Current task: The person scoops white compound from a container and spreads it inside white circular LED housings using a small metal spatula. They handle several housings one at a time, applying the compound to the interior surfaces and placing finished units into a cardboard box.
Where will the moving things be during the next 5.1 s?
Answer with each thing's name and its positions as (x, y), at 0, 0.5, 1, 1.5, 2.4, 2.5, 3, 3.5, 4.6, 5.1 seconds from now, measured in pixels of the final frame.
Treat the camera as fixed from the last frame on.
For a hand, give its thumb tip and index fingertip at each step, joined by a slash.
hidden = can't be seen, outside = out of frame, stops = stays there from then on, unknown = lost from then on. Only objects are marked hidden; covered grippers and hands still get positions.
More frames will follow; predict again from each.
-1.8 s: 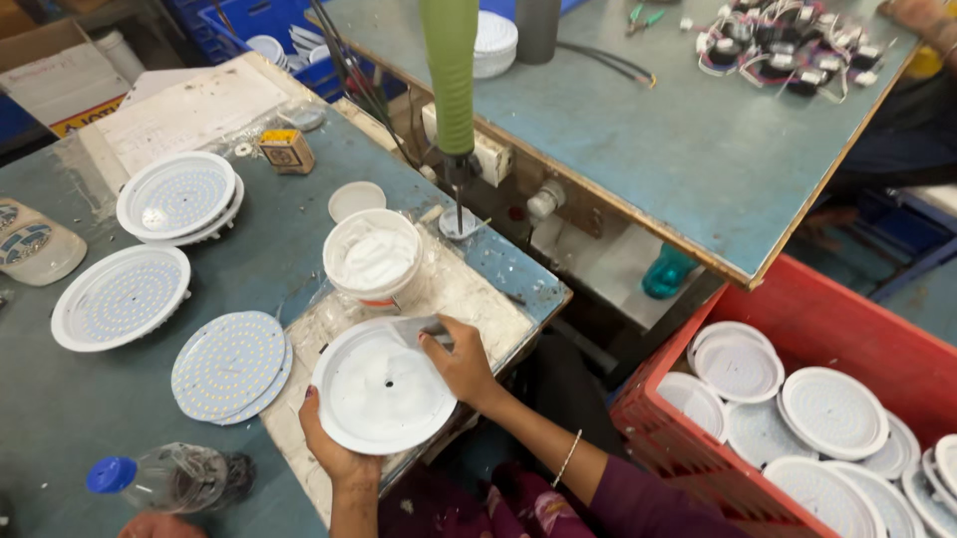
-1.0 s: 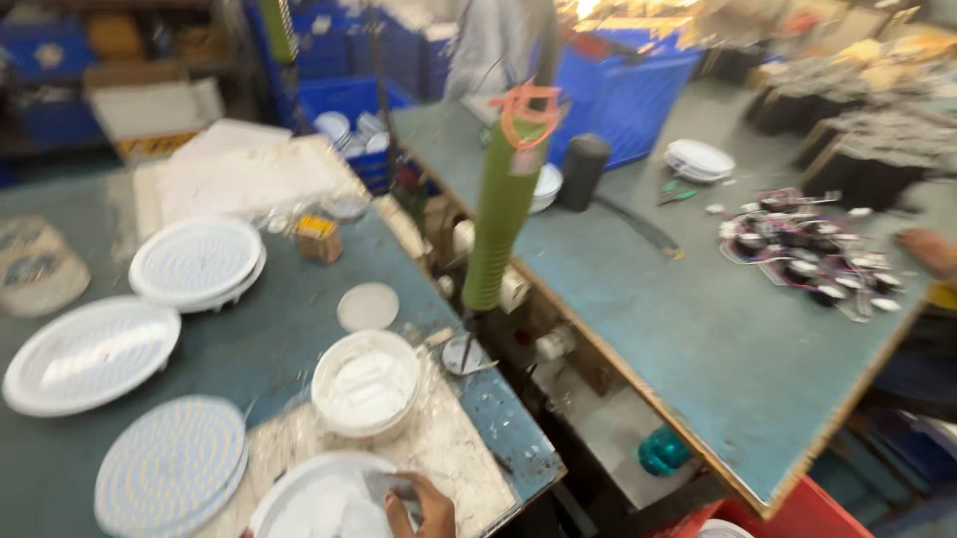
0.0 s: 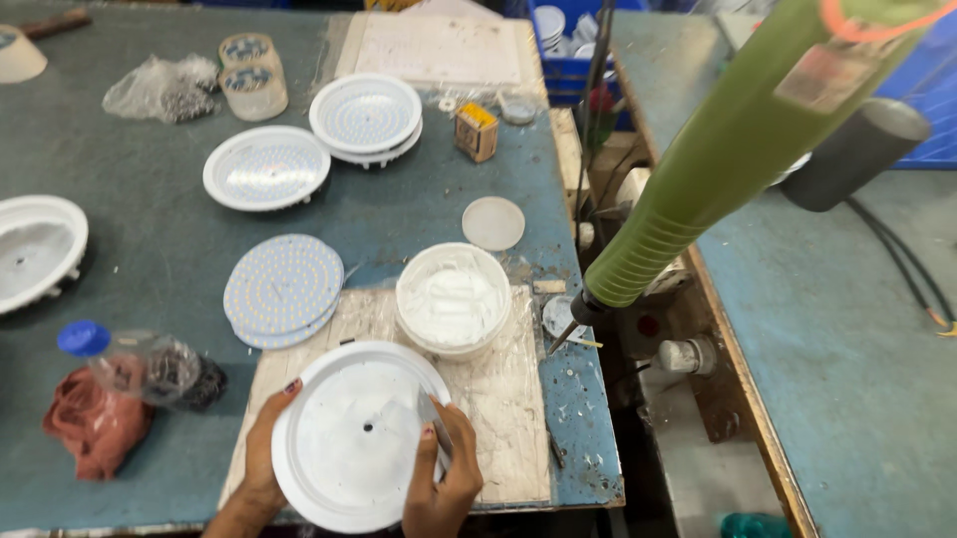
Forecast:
small metal spatula: (434, 418) (444, 433) (462, 378) (417, 300) (411, 296) (407, 302) (434, 305) (339, 409) (261, 428) (296, 446)
white round LED housing: (366, 433) (376, 440) (331, 439) (330, 443) (326, 449) (324, 450) (323, 447) (325, 443) (324, 447) (330, 441)
left hand: (292, 389)/(336, 386) (310, 396)/(343, 392) (272, 392)/(322, 368) (271, 395)/(323, 371) (266, 400)/(320, 373) (263, 400)/(317, 372) (265, 399)/(316, 370) (270, 395)/(319, 368) stops
right hand: (434, 429)/(434, 407) (442, 441)/(450, 423) (461, 395)/(475, 378) (418, 310)/(424, 283) (400, 301)/(419, 263) (398, 303)/(415, 265) (427, 309)/(449, 281) (365, 431)/(354, 406) (281, 439)/(259, 422) (325, 470)/(299, 448)

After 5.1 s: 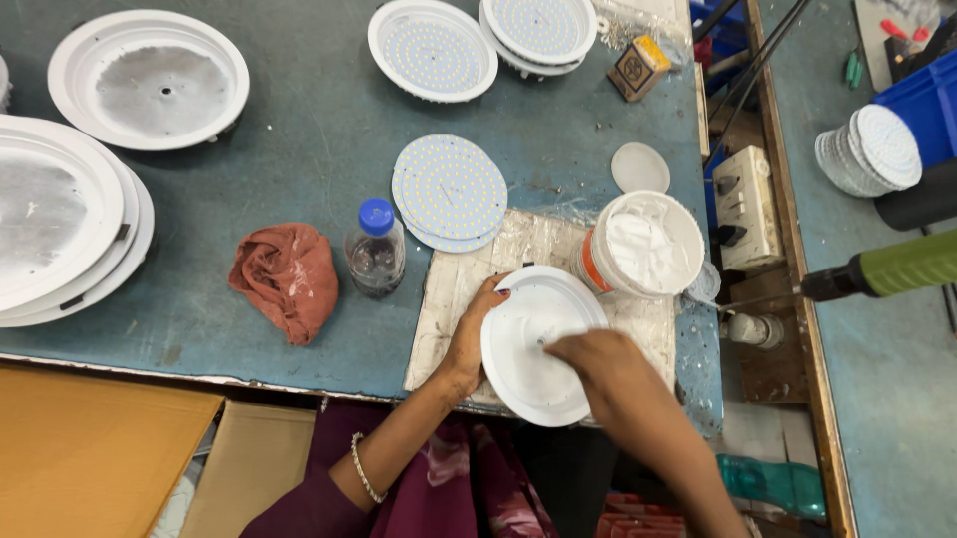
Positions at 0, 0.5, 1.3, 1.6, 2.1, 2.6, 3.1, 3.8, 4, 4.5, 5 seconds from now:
small metal spatula: (547, 345) (541, 384) (548, 326) (515, 325) (537, 298) (550, 302) (559, 300) (561, 363) (563, 349) (553, 381) (561, 388)
white round LED housing: (541, 344) (551, 336) (558, 336) (558, 330) (554, 330) (553, 328) (555, 330) (554, 329) (552, 330) (551, 335) (554, 339)
right hand: (579, 371)/(553, 348) (586, 413)/(536, 386) (558, 348)/(545, 324) (531, 346)/(512, 317) (545, 316)/(536, 291) (570, 319)/(554, 287) (567, 313)/(562, 290) (572, 381)/(562, 354) (573, 369)/(562, 349) (568, 393)/(550, 371) (578, 393)/(560, 375)

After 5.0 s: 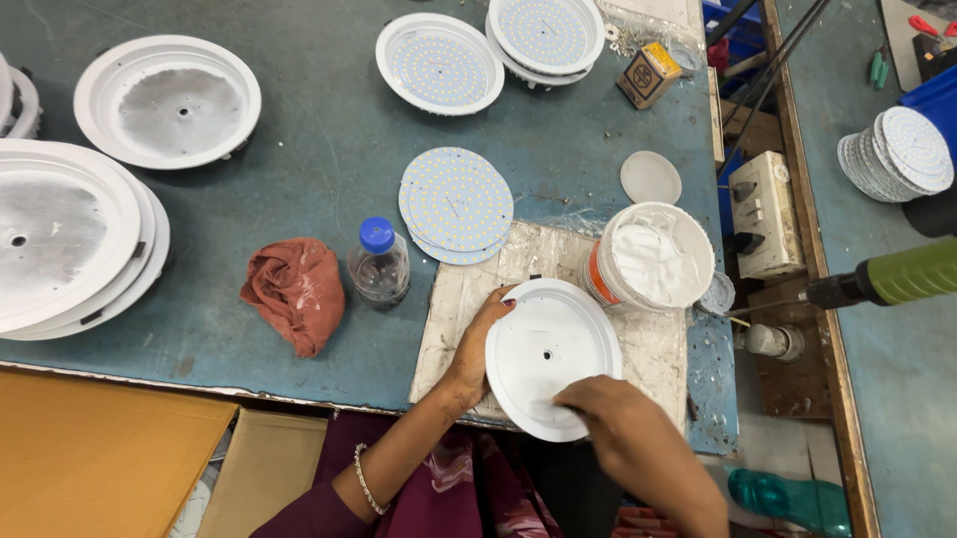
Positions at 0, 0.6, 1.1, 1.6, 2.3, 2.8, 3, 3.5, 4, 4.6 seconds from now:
small metal spatula: (565, 403) (581, 377) (633, 388) (636, 392) (634, 386) (698, 272) (659, 273) (661, 264) (662, 262) (707, 306)
white round LED housing: (552, 357) (562, 372) (573, 392) (594, 400) stops
round LED board: (456, 200) (456, 200) (456, 200) (456, 200) (511, 189) (516, 368) (509, 374) (513, 367) (504, 350) (494, 347)
left hand: (506, 303)/(530, 289) (505, 306)/(530, 293) (507, 309)/(528, 298) (516, 229)/(480, 183) (559, 230)/(488, 153) (455, 340)/(531, 327) (446, 350)/(528, 330) (454, 338)/(534, 318) (426, 317)/(525, 302) (425, 315)/(519, 299)
right hand: (583, 409)/(564, 391) (587, 390)/(580, 366) (635, 391)/(638, 379) (636, 395)/(639, 384) (633, 391)/(635, 375) (698, 278)/(701, 230) (657, 276)/(639, 211) (650, 262)/(655, 217) (656, 256)/(695, 233) (712, 293)/(747, 285)

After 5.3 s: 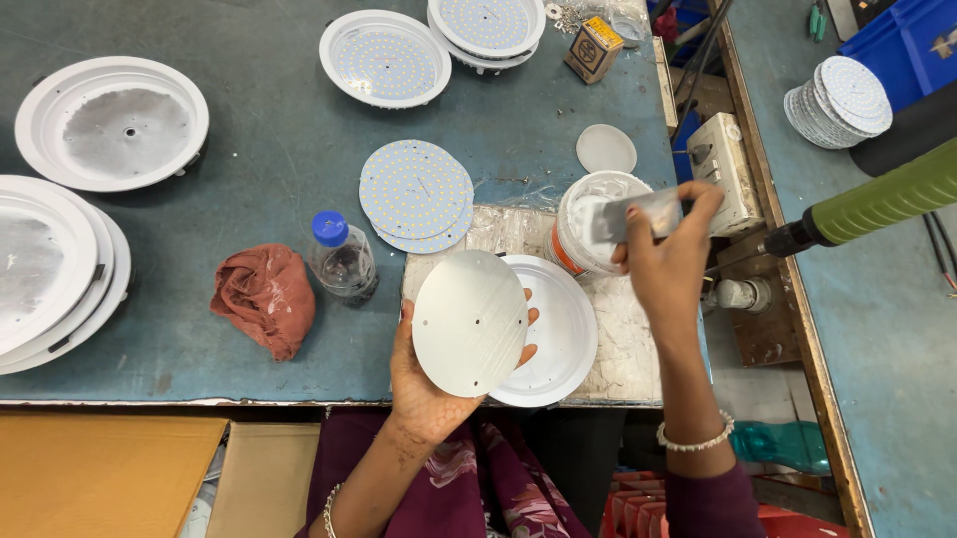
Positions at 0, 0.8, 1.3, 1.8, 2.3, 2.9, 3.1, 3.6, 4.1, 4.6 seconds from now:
small metal spatula: (640, 217) (644, 223) (611, 295) (529, 353) (600, 336) (610, 376) (601, 352) (596, 370) (552, 403) (547, 367)
round LED board: (470, 323) (470, 323) (502, 331) (510, 346) (537, 368) (546, 375) (548, 375) (533, 355) (528, 350) (527, 361)
left hand: (398, 301)/(491, 274) (405, 299)/(489, 274) (440, 305)/(518, 289) (460, 329)/(527, 313) (507, 362)/(540, 316) (524, 371)/(544, 319) (531, 370)/(550, 312) (507, 344)/(537, 313) (487, 326)/(548, 326) (492, 327)/(543, 327)
right hand: (633, 208)/(669, 195) (649, 219)/(679, 196) (620, 320)/(626, 283) (538, 402)/(529, 351) (595, 341)/(587, 335) (595, 370)/(593, 346) (585, 352)/(587, 332) (577, 366)/(576, 338) (551, 398)/(540, 368) (559, 375)/(547, 346)

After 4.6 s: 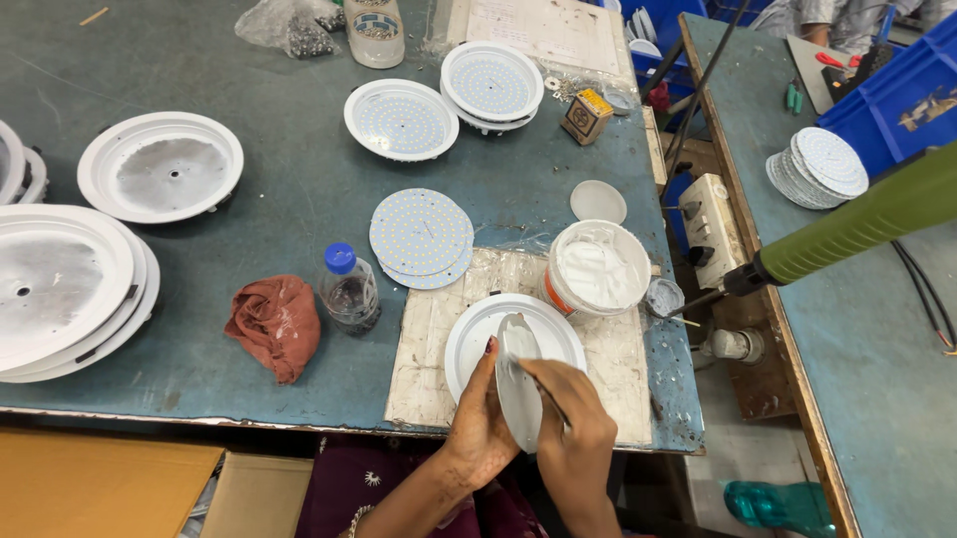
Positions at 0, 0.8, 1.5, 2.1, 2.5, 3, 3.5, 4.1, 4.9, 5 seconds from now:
small metal spatula: (532, 381) (521, 439) (548, 431) (556, 422) (566, 392) (516, 412) (650, 373) (636, 369) stops
round LED board: (517, 381) (514, 368) (507, 366) (517, 371) (504, 357) (493, 353) (472, 319) (522, 364) (516, 361) (500, 357)
left hand: (484, 348)/(533, 350) (470, 322)/(534, 328) (461, 323)/(517, 319) (472, 325)/(527, 326) (458, 344)/(511, 320) (455, 352)/(497, 315) (408, 310)/(475, 272) (553, 406)/(560, 349) (471, 375)/(464, 338) (451, 371)/(447, 337)
right hand: (544, 389)/(531, 361) (535, 435)/(513, 403) (557, 423)/(540, 400) (564, 427)/(551, 395) (558, 389)/(558, 365) (519, 435)/(518, 396) (654, 368)/(650, 357) (643, 366)/(639, 355) (636, 365)/(630, 356) (636, 366)/(631, 358)

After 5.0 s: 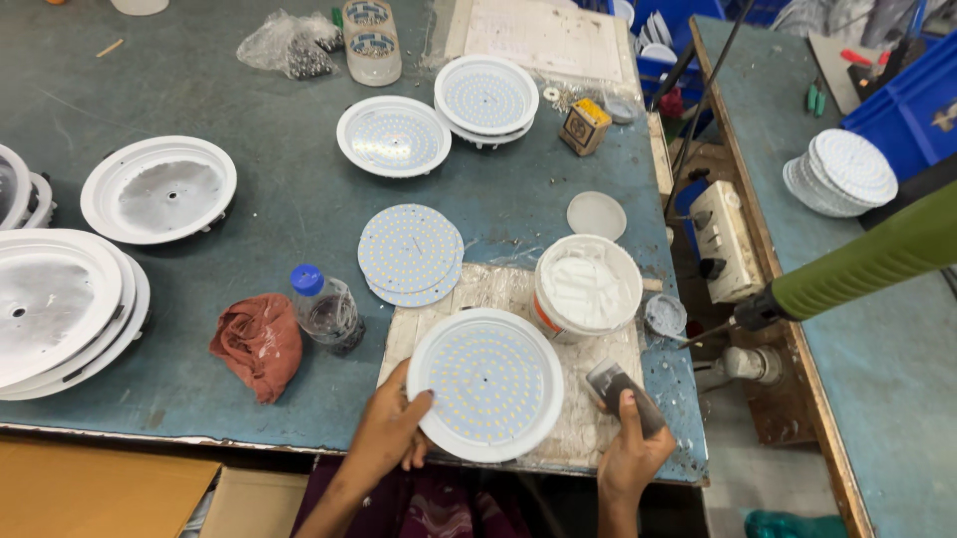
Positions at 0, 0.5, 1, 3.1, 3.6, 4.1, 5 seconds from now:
small metal spatula: (624, 396) (623, 399) (624, 392) hidden (610, 394) (607, 409) (586, 382)
white round LED housing: (484, 384) (452, 193) (395, 135) (393, 150) stops
round LED board: (484, 381) (452, 191) (394, 133) hidden hidden hidden hidden
white round LED housing: hidden hidden hidden outside outside (508, 385) (495, 376)
left hand: (432, 394)/(432, 359) (430, 235)/(414, 222) (400, 160)/(359, 160) outside outside (472, 350)/(487, 331) (445, 319)/(468, 319)

